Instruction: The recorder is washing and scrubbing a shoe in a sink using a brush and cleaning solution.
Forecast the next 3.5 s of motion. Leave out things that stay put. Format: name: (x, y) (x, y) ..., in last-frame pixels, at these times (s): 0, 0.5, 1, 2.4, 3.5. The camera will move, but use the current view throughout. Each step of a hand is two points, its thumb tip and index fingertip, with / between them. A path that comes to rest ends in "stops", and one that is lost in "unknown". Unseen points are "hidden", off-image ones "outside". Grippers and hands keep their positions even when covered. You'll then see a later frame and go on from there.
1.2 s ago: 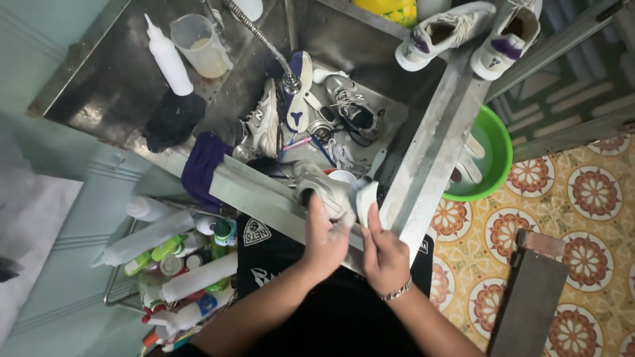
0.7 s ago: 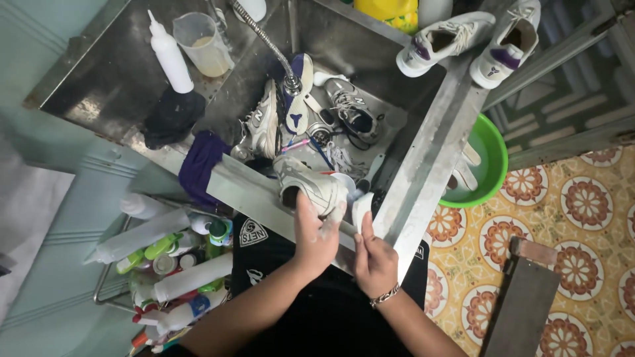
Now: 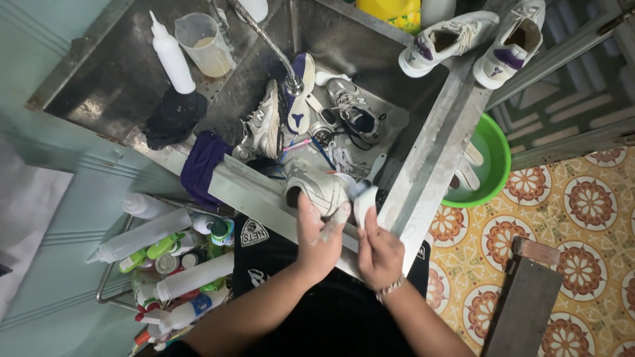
white-grey sneaker: (316, 188) (329, 202) (351, 189) (373, 221) (372, 219)
white scrub brush: (364, 203) (366, 207) hidden (374, 248) (387, 236)
left hand: (346, 206)/(329, 182) (348, 216)/(336, 193) (366, 217)/(361, 181) (407, 196)/(394, 197) (407, 195)/(396, 197)
right hand: (364, 229)/(370, 207) (366, 232)/(371, 210) (373, 226)/(359, 219) (385, 274)/(384, 248) (392, 260)/(395, 237)

